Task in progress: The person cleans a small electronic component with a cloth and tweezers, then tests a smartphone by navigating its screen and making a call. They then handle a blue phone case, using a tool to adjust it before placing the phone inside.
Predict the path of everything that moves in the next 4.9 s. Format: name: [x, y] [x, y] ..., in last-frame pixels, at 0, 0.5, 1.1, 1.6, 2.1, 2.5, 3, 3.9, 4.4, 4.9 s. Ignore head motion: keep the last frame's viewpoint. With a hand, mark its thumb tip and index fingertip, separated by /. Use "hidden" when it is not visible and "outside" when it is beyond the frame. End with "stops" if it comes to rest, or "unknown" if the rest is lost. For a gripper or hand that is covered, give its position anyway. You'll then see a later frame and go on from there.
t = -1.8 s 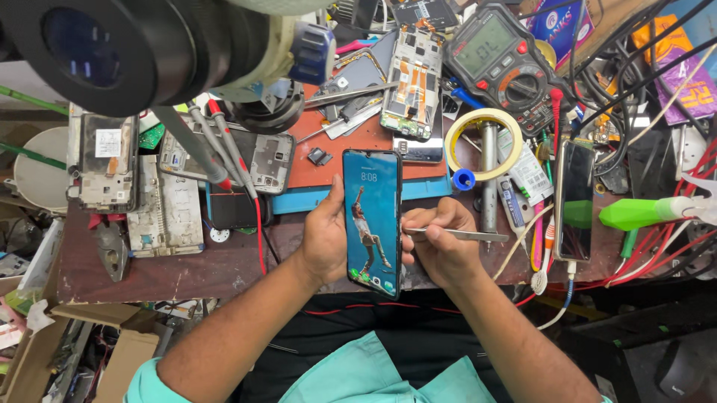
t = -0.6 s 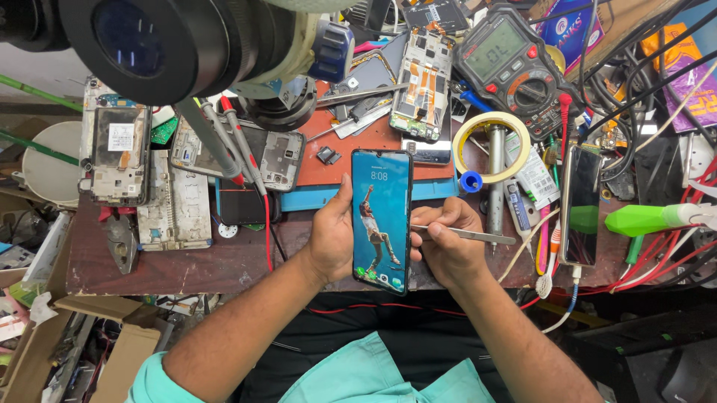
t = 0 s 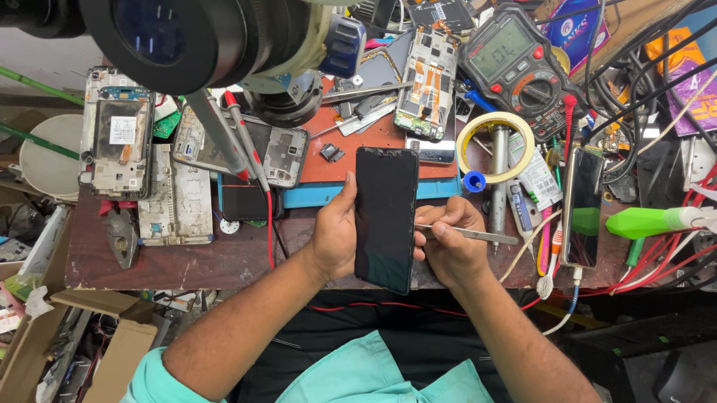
black smartphone with teal wallpaper: [385, 221] [387, 220] [388, 218] [393, 209] [397, 212] [397, 213] [396, 211] [389, 202] stops
metal tweezers: [466, 233] [468, 232] [473, 230] [505, 256] [437, 294] [440, 273] [456, 267] [424, 284] [415, 288] [418, 291]
left hand: [345, 171]/[409, 193] [347, 170]/[413, 193] [346, 169]/[414, 195] [346, 180]/[419, 192] [351, 186]/[416, 196] [351, 186]/[422, 201] [348, 182]/[422, 200] [342, 172]/[410, 179] stops
right hand: [440, 226]/[447, 222] [441, 226]/[448, 222] [458, 216]/[454, 212] [482, 251]/[468, 210] [407, 274]/[426, 257] [409, 245]/[433, 238] [432, 241]/[447, 235] [392, 259]/[414, 257] [386, 271]/[405, 265] [391, 276]/[408, 266]

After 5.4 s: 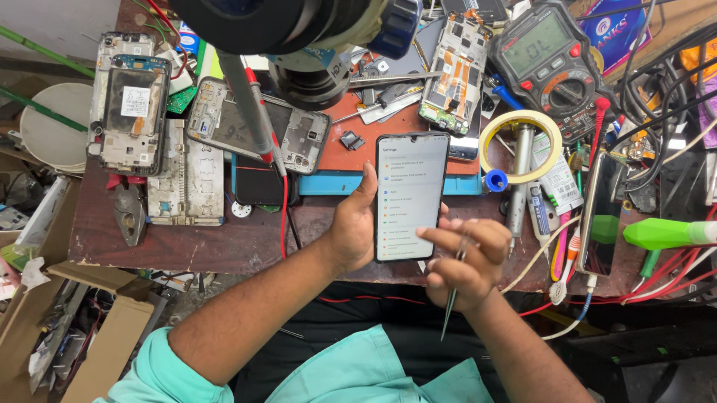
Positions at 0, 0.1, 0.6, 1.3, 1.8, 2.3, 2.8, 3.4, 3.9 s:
metal tweezers: [454, 288] [446, 291] [442, 281] [437, 284] [438, 279] [441, 279] [441, 275] [466, 267] [446, 274]
right hand: [425, 271]/[437, 260] [414, 282]/[429, 268] [415, 248]/[437, 246] [401, 263]/[426, 265] [409, 244]/[435, 251] [412, 244]/[436, 248] [412, 240]/[434, 242] [442, 230]/[458, 235] [418, 238]/[439, 242]

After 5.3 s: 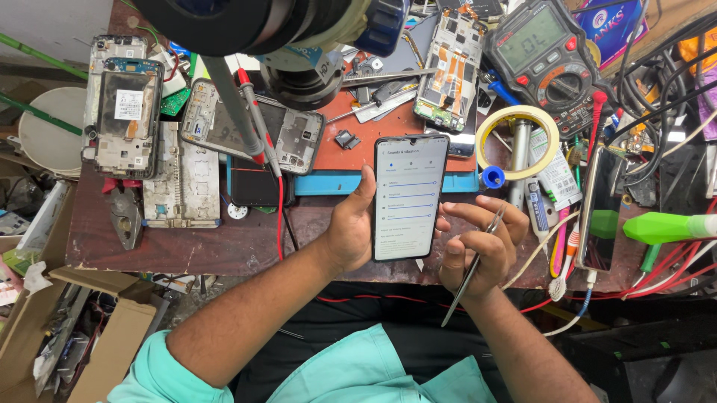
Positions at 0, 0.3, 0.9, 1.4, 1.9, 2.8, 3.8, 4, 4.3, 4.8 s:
black smartphone with teal wallpaper: [409, 198] [409, 198] [418, 281] [409, 241] [403, 214] [393, 189] [414, 204] [405, 197] [397, 189] [403, 194]
metal tweezers: [472, 269] [474, 269] [476, 287] [475, 278] [491, 271] [465, 253] [465, 252] [459, 272] [448, 262] [465, 257]
left hand: [360, 167]/[433, 182] [359, 167]/[432, 184] [359, 283]/[422, 229] outside/[401, 352] [341, 182]/[431, 198] [343, 161]/[417, 169] [366, 172]/[431, 182] [357, 163]/[429, 178] [347, 157]/[415, 165] [354, 161]/[427, 176]
right hand: [451, 235]/[464, 238] [455, 238]/[468, 238] [461, 257]/[478, 244] [453, 250]/[465, 242] [479, 239]/[488, 232] [410, 228]/[454, 219] [422, 219]/[467, 219] [400, 254]/[455, 234] [397, 250]/[436, 237] [405, 250]/[452, 231]

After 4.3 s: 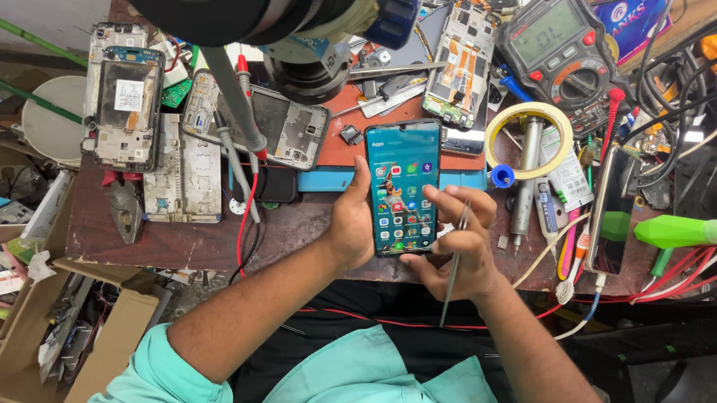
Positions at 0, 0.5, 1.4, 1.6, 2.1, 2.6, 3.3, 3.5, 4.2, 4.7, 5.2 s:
black smartphone with teal wallpaper: [403, 188] [409, 193] [417, 198] [424, 205] [420, 200] [419, 199] [401, 200] [393, 197] [385, 195] stops
metal tweezers: [455, 264] [472, 260] [450, 293] [466, 274] [449, 280] [448, 284] [558, 302] [525, 270] [441, 188] [450, 197] [450, 197]
left hand: [353, 155]/[423, 164] [360, 159]/[435, 176] [371, 163]/[440, 181] [383, 171]/[445, 190] [375, 166]/[436, 181] [375, 166]/[437, 181] [355, 164]/[428, 187] [344, 162]/[421, 184] [339, 158]/[409, 171] [342, 159]/[408, 174] [338, 158]/[403, 175]
right hand: [403, 250]/[443, 238] [411, 252]/[460, 233] [425, 291]/[439, 273] [439, 252]/[459, 245] [418, 245]/[441, 250] [420, 244]/[443, 248] [550, 242]/[505, 241] [521, 186]/[506, 213] [461, 206]/[464, 192] [601, 259]/[607, 295] [572, 263]/[594, 295]

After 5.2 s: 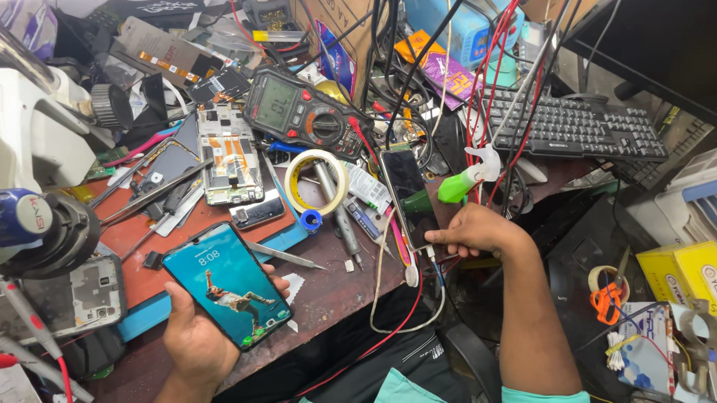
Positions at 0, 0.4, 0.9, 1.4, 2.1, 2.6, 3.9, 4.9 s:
right hand: [429, 239]/[457, 253] [429, 234]/[457, 251] [431, 232]/[457, 249] [451, 209]/[431, 191] [460, 202]/[438, 192] [460, 203]/[438, 183] [465, 207]/[438, 199] [455, 213]/[440, 210]

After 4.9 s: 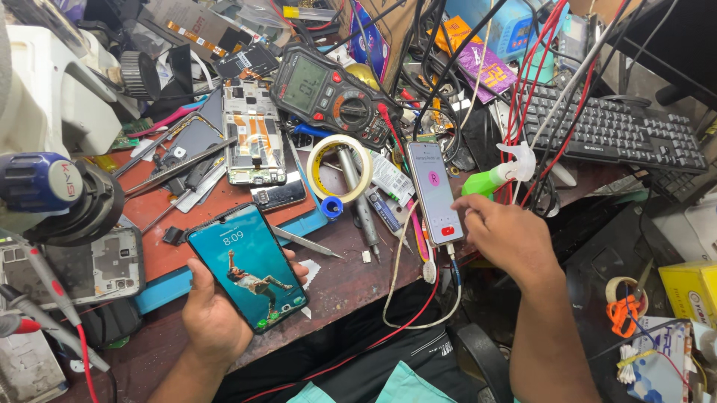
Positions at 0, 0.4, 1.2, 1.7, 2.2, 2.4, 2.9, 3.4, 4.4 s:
black smartphone with teal wallpaper: [249, 268] [250, 268] [256, 267] [258, 266] [258, 266] [260, 265] [266, 261] [272, 256] [270, 256]
silver smartphone with charging cable: [435, 193] [435, 193] [428, 189] [451, 169] [398, 174] stops
left hand: [186, 261]/[267, 238] [185, 261]/[268, 239] [192, 258]/[273, 237] [195, 256]/[278, 237] [198, 255]/[281, 238] [198, 253]/[282, 235] [201, 248]/[287, 231] [211, 243]/[287, 228] [210, 246]/[287, 227]
right hand: [476, 213]/[459, 209] [464, 209]/[470, 193] [413, 238]/[462, 184] [433, 219]/[489, 167] [397, 213]/[430, 155] [403, 203]/[433, 158] [302, 281]/[310, 258] [296, 318]/[289, 314] [296, 294]/[302, 295]

